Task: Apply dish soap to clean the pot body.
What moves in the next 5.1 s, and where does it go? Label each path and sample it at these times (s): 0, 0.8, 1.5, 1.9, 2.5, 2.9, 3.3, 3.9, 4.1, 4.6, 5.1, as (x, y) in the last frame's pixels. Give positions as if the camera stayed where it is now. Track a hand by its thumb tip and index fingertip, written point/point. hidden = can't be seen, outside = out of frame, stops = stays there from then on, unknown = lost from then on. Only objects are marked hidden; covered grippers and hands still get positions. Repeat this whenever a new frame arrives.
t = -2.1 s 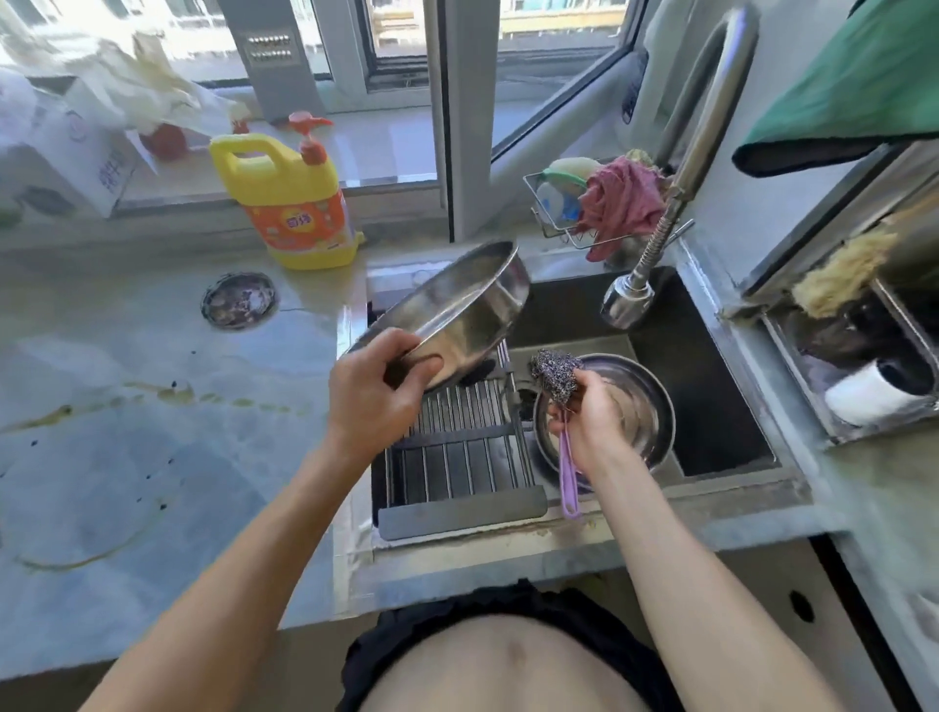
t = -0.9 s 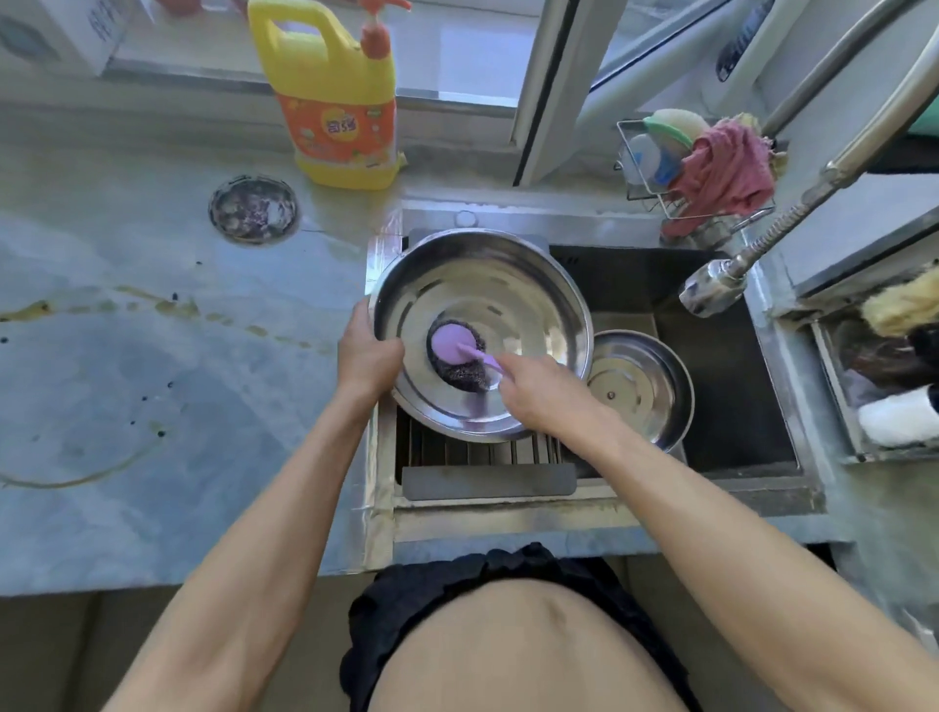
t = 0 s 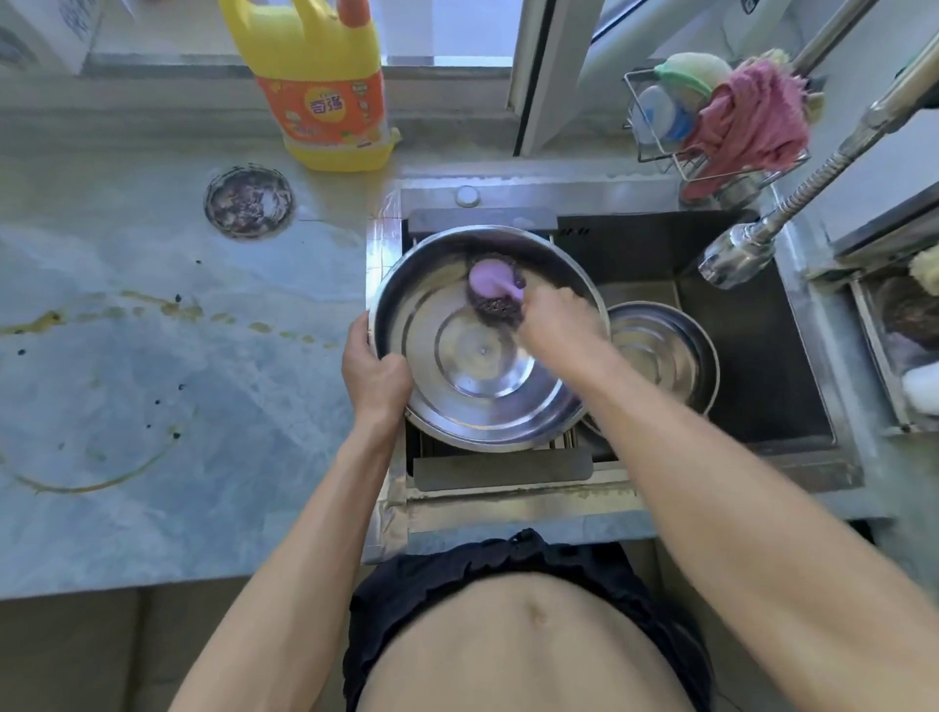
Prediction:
steel wool scrubber with purple handle: (502, 286) (492, 295) (500, 302) (447, 323) (513, 297) (428, 336) (508, 306) (498, 332) (509, 300) (429, 344) (435, 370)
left hand: (387, 367)/(389, 322) (386, 364)/(388, 313) (390, 375)/(392, 325) (396, 374)/(398, 322) (390, 372)/(392, 321) (394, 375)/(395, 329) (394, 377)/(394, 326) (392, 379)/(392, 327) stops
right hand: (532, 311)/(528, 303) (521, 317)/(512, 313) (534, 330)/(523, 318) (491, 339)/(485, 327) (549, 319)/(542, 310) (480, 345)/(473, 344) (537, 338)/(531, 332) (524, 360)/(513, 372) (522, 341)/(513, 353) (483, 359)/(466, 364) (486, 367)/(468, 365)

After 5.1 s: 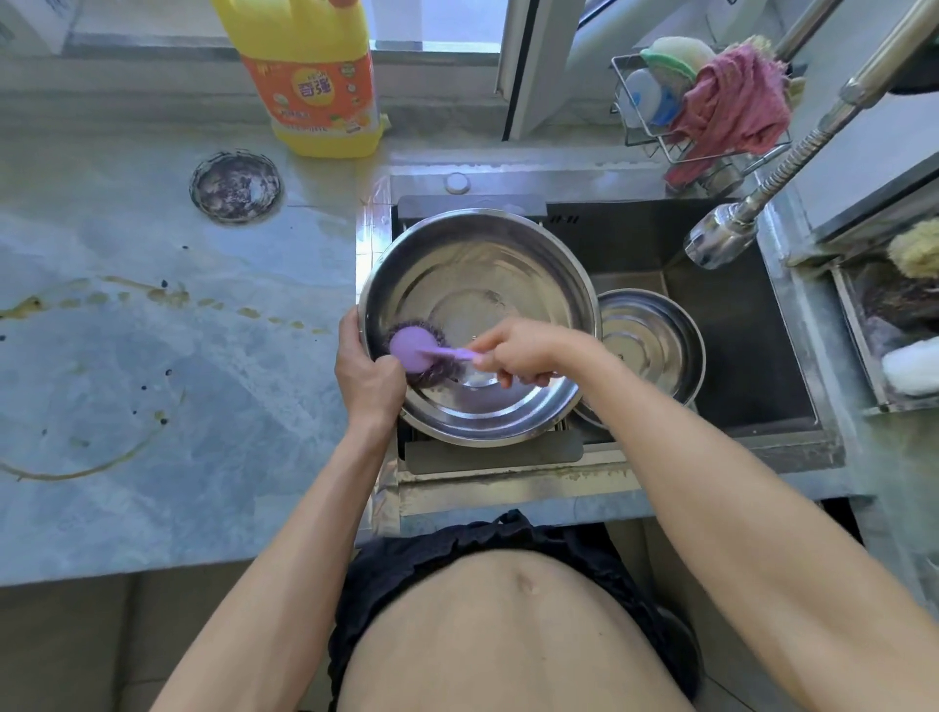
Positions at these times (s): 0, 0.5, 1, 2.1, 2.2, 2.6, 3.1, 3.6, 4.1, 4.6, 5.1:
stainless steel pot: (480, 327) (478, 327) (465, 324) (464, 316) (459, 316) (450, 310) (450, 299) (452, 303) (428, 285) (420, 269) (449, 273)
steel wool scrubber with purple handle: (425, 352) (461, 347) (462, 261) (445, 248) (450, 249) (414, 249) (379, 334) (481, 261) (475, 326) (453, 355) (451, 350)
left hand: (383, 369)/(378, 311) (384, 368)/(381, 310) (372, 348)/(374, 283) (367, 343)/(370, 267) (374, 342)/(380, 262) (354, 336)/(361, 261) (345, 325)/(353, 260) (359, 341)/(358, 274) (345, 328)/(322, 262) (346, 315)/(314, 246) (363, 330)/(332, 265)
right hand: (476, 349)/(458, 348) (510, 353)/(513, 365) (496, 289)/(493, 297) (488, 275)/(486, 274) (488, 278)/(487, 279) (458, 281)/(459, 282) (439, 340)/(432, 343) (516, 289)/(510, 284) (510, 351)/(504, 351) (491, 368)/(490, 378) (502, 356)/(496, 353)

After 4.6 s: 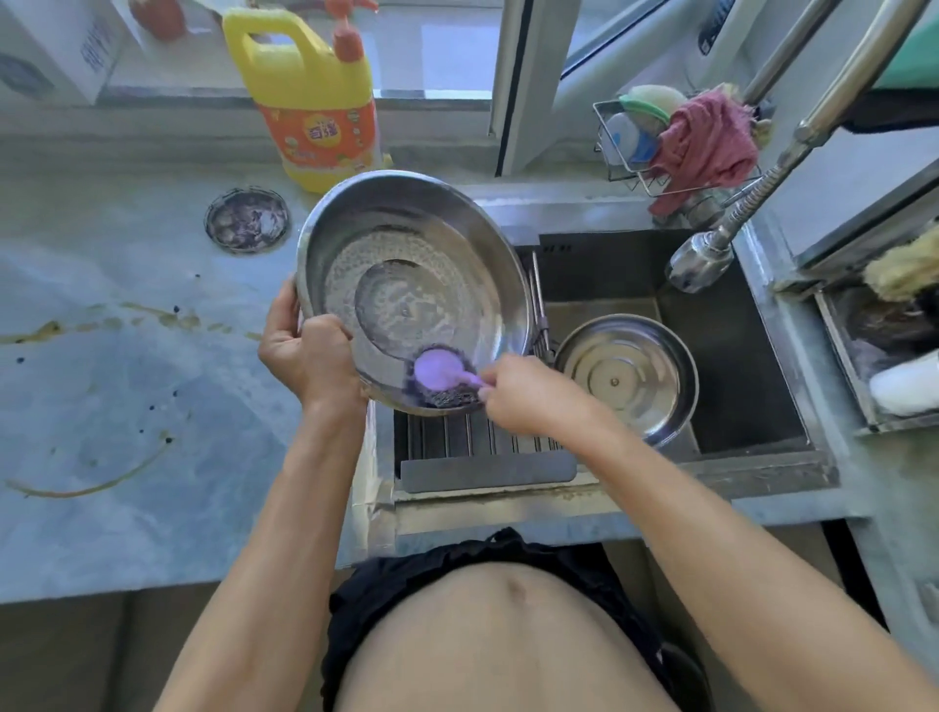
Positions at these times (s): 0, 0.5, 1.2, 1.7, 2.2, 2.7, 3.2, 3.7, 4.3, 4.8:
stainless steel pot: (415, 292) (443, 296) (450, 336) (452, 327) (483, 327) (488, 334) (436, 277) (492, 262) (490, 290) (475, 317)
steel wool scrubber with purple handle: (448, 374) (445, 369) (487, 358) (503, 354) (520, 355) (441, 336) (480, 355) (463, 361) (472, 373) (441, 403)
left hand: (345, 335)/(316, 271) (361, 350)/(333, 290) (371, 359)/(363, 301) (355, 327)/(370, 312) (383, 331)/(395, 320) (389, 343)/(394, 336) (347, 289)/(333, 261) (402, 273)/(379, 225) (406, 285)/(397, 247) (400, 336)/(403, 305)
right hand: (484, 386)/(483, 396) (493, 374)/(489, 372) (521, 379)/(517, 372) (546, 373)/(536, 363) (554, 348)/(557, 342) (482, 344)/(479, 348) (516, 361)/(514, 368) (500, 354)/(507, 350) (503, 390)/(498, 388) (484, 415)/(479, 413)

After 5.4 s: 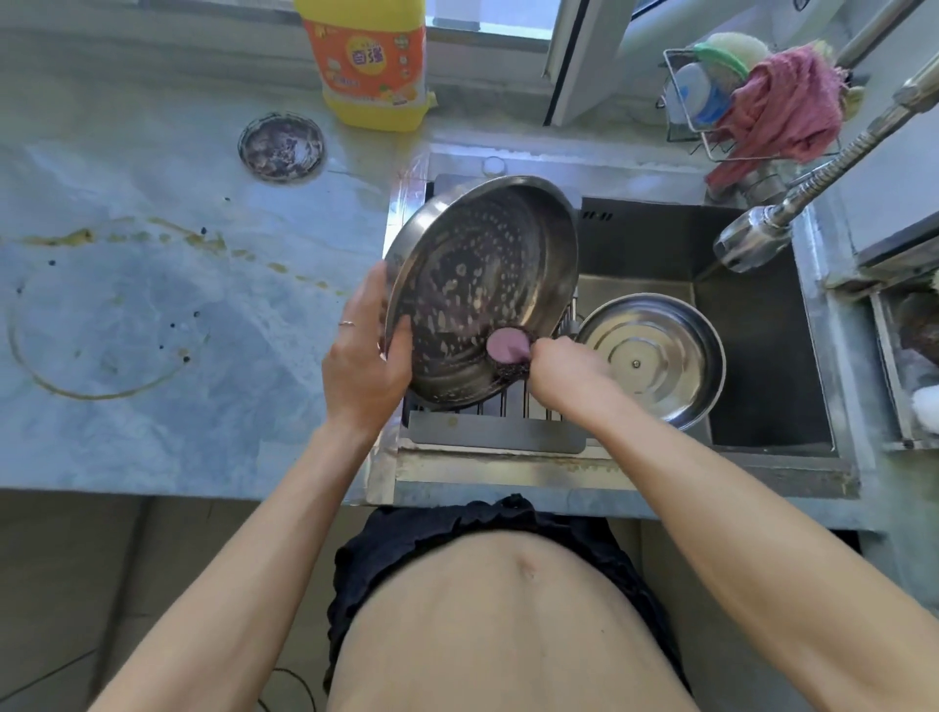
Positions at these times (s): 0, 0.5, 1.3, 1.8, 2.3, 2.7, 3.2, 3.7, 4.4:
steel wool scrubber with purple handle: (512, 349) (462, 375) (489, 370) (508, 347) (456, 378) (449, 379) (506, 347) (496, 358) (500, 358)
left hand: (401, 323)/(373, 262) (419, 375)/(365, 314) (423, 363)/(375, 316) (427, 343)/(360, 285) (428, 355)/(371, 299) (428, 369)/(375, 314) (424, 340)/(392, 290) (417, 307)/(371, 261) (421, 353)/(364, 287)
right hand: (550, 363)/(542, 359) (508, 392)/(496, 383) (529, 380)/(516, 369) (546, 362)/(535, 351) (495, 399)/(488, 390) (495, 395)/(489, 393) (538, 363)/(532, 356) (527, 363)/(522, 359) (534, 365)/(524, 358)

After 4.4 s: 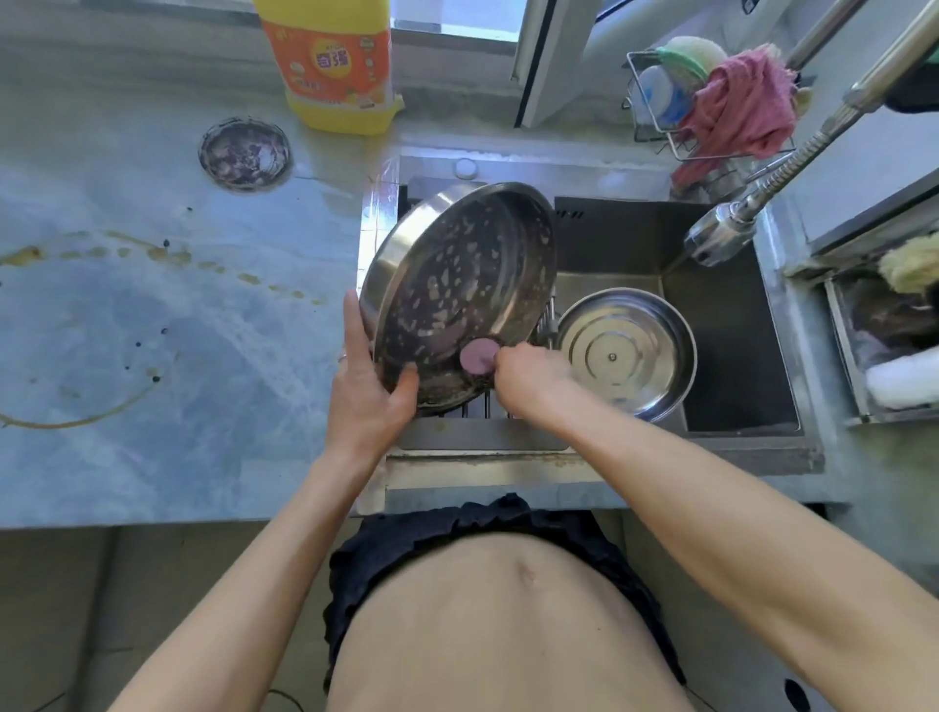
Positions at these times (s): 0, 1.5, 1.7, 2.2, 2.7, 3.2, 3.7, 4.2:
stainless steel pot: (458, 297) (555, 379) (533, 332) (509, 313) (495, 310) (462, 304) (441, 263) (425, 226)
steel wool scrubber with purple handle: (484, 360) (509, 187) (502, 216) (458, 193) (446, 178) (507, 199) (550, 216) (551, 288)
left hand: (406, 360)/(345, 296) (447, 339)/(462, 300) (432, 329)/(442, 297) (421, 324)/(425, 256) (402, 343)/(396, 272) (378, 353)/(359, 282) (368, 338)/(329, 259) (363, 302)/(311, 231)
right hand: (518, 365)/(508, 359) (549, 194)/(523, 163) (554, 244)/(528, 217) (514, 227)/(484, 204) (497, 220)/(464, 182) (551, 245)/(524, 204) (580, 257)/(562, 227) (581, 324)/(563, 315)

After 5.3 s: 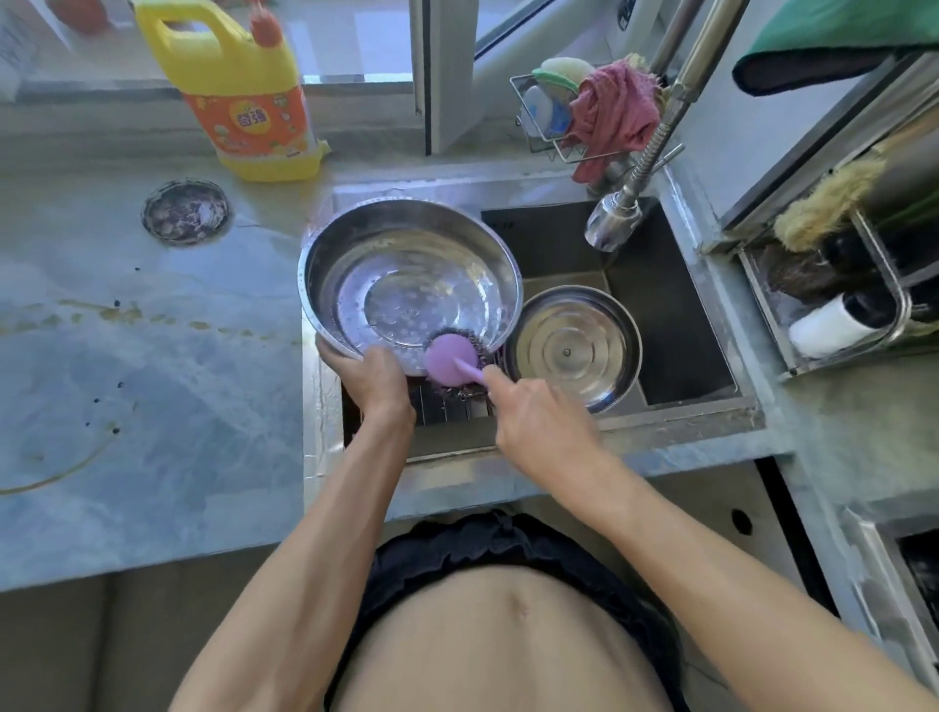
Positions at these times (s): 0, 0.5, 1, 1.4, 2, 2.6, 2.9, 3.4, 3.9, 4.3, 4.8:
stainless steel pot: (409, 286) (408, 285) (395, 272) (397, 276) (395, 292) (433, 272) (459, 278) (432, 269) (461, 265) (470, 284) (461, 268)
steel wool scrubber with purple handle: (459, 364) (477, 355) (457, 360) (505, 313) (482, 309) (397, 324) (420, 250) (484, 269) (470, 217) (470, 233) (483, 234)
left hand: (377, 363)/(328, 325) (401, 366)/(434, 376) (385, 361)/(390, 359) (365, 357)/(374, 345) (351, 360)/(333, 328) (365, 323)/(346, 280) (381, 312)/(368, 266) (356, 313)/(345, 261) (381, 289)/(370, 249) (390, 308)/(375, 249) (374, 295)/(357, 230)
right hand: (510, 399)/(473, 353) (528, 384)/(495, 348) (498, 378)/(479, 362) (546, 346)/(514, 312) (526, 327)/(507, 308) (453, 319)/(438, 333) (468, 280)/(426, 259) (517, 281)/(506, 276) (509, 240)/(484, 219) (509, 269)/(473, 233) (506, 275)/(478, 240)

